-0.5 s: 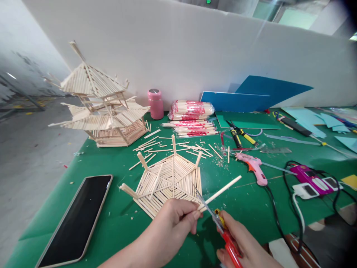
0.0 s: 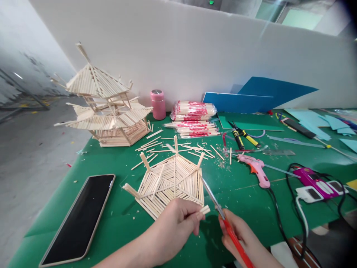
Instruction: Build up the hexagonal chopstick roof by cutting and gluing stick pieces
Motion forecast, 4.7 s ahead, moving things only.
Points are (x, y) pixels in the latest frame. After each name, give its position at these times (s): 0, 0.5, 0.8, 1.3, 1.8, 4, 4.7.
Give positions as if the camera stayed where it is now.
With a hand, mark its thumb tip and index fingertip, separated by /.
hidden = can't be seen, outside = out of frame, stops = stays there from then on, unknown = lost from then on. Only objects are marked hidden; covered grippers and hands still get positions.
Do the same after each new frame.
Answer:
red and yellow scissors: (226, 222) (245, 195) (235, 186) stops
short wooden stick: (204, 211) (198, 207) (182, 220) (187, 227) (189, 229) (149, 251) (172, 237)
trimmed wooden chopstick: (203, 209) (197, 205) (181, 219) (186, 226) (188, 230) (148, 249) (170, 237)
wooden stick offcut: (176, 168) (131, 147) stops
left hand: (205, 213)/(198, 237) (200, 208)/(199, 234) (194, 199)/(198, 214) (199, 206)/(203, 217) (202, 213)/(205, 229) (153, 240)/(159, 236) (177, 222)/(182, 225)
right hand: (220, 235)/(218, 225) (236, 201)/(235, 194) (237, 193)/(241, 179) (201, 202)/(195, 198) (197, 206)/(194, 213) unknown

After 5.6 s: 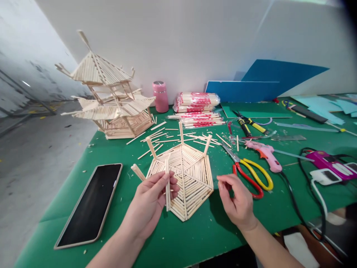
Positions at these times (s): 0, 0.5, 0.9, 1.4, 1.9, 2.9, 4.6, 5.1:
short wooden stick: (168, 186) (177, 184) (177, 166) (178, 167) (174, 169) (187, 170) (179, 172) (179, 172)
trimmed wooden chopstick: (167, 185) (176, 183) (176, 164) (176, 164) (172, 165) (168, 175) stops
pair of wooden chopsticks: hidden hidden hidden hidden (201, 119) (289, 119) hidden (283, 157)
red and clear chopstick wrapper: hidden hidden hidden hidden (189, 119) (266, 137) hidden hidden
left hand: (171, 176)/(174, 175) (182, 174)/(187, 176) (183, 163)/(186, 172) (182, 161)/(185, 163) (178, 162)/(182, 165) (184, 175)/(187, 169) unknown
right hand: (222, 188)/(217, 181) (227, 175)/(223, 168) (217, 142)/(212, 140) (206, 126)/(203, 125) (195, 121)/(195, 118) (291, 115)/(288, 102) unknown

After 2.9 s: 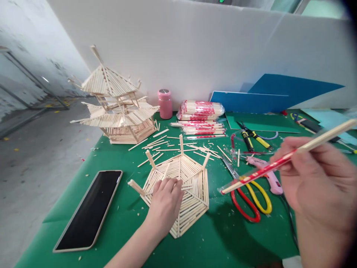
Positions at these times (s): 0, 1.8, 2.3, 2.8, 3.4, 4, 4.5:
short wooden stick: (184, 186) (176, 188) (176, 188) (176, 188) (176, 188) (176, 188) (183, 186)
pair of wooden chopsticks: (290, 156) hidden (284, 184) (233, 205) (209, 201) (184, 202) (170, 191)

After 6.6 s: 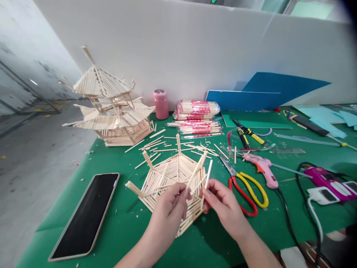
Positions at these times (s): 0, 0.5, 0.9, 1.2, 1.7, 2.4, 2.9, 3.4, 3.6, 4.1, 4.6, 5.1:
short wooden stick: (206, 184) (196, 179) (197, 180) (196, 181) (196, 182) (196, 183) (198, 186) (197, 189) stops
pair of wooden chopsticks: (189, 185) (189, 194) (191, 198) (190, 199) (190, 200) (191, 201) (194, 207) (193, 210) stops
left hand: (188, 191)/(190, 200) (195, 195)/(194, 209) (195, 198)/(198, 215) (195, 199)/(198, 213) (195, 199)/(198, 211) (195, 199)/(200, 210) (199, 201)/(203, 213) (200, 200)/(203, 212) (201, 202)/(204, 212) (200, 202)/(205, 210) (200, 203)/(204, 213) (200, 201)/(204, 213)
right hand: (205, 191)/(205, 196) (195, 187)/(193, 191) (195, 181)/(188, 181) (194, 183)/(187, 182) (193, 183)/(187, 185) (194, 182)/(195, 197) (195, 186)/(201, 201) (195, 186)/(194, 198) (197, 184)/(195, 196) (197, 185)/(191, 190) (196, 184)/(189, 187) (197, 184)/(194, 195)

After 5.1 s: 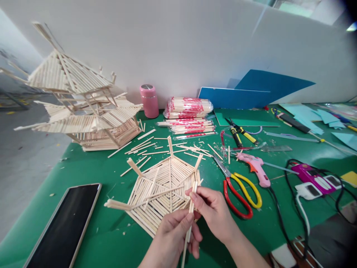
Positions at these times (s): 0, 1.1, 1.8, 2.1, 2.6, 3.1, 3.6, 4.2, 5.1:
red and yellow scissors: (235, 185) (235, 185) (235, 185) (235, 185) (235, 185) (235, 185) (235, 191) (241, 232) (215, 225)
short wooden stick: (193, 199) (204, 195) (208, 194) (208, 193) (223, 181) (209, 169) stops
pair of wooden chopsticks: (189, 225) (195, 229) (197, 222) (197, 222) (198, 210) (191, 206) (199, 215) (191, 197) (191, 207)
left hand: (196, 213)/(201, 226) (199, 220)/(206, 227) (201, 222)/(207, 228) (202, 220)/(206, 228) (202, 219)/(203, 225) (192, 214)/(197, 214) (199, 226)/(205, 232) (192, 208)/(198, 215) (191, 220)/(195, 218)
right hand: (192, 195)/(189, 206) (206, 182)/(201, 188) (211, 181)/(213, 195) (212, 181)/(209, 190) (238, 169)/(225, 170) (220, 155)/(217, 154) (243, 188)/(241, 188) (243, 250)/(235, 213) (224, 250)/(219, 205)

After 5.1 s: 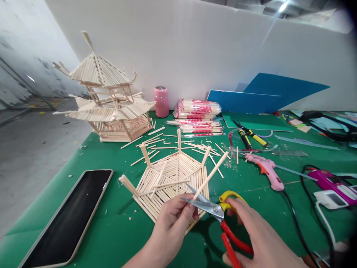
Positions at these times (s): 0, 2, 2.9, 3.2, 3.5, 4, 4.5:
red and yellow scissors: (222, 216) (213, 211) (216, 210) (215, 207) (216, 207) (216, 208) (219, 214)
right hand: (231, 248)/(227, 202) (215, 227)/(214, 209) (220, 234)/(215, 208) (218, 234)/(216, 209) (219, 230)/(216, 212) (214, 235)/(217, 210) (219, 244)/(218, 216)

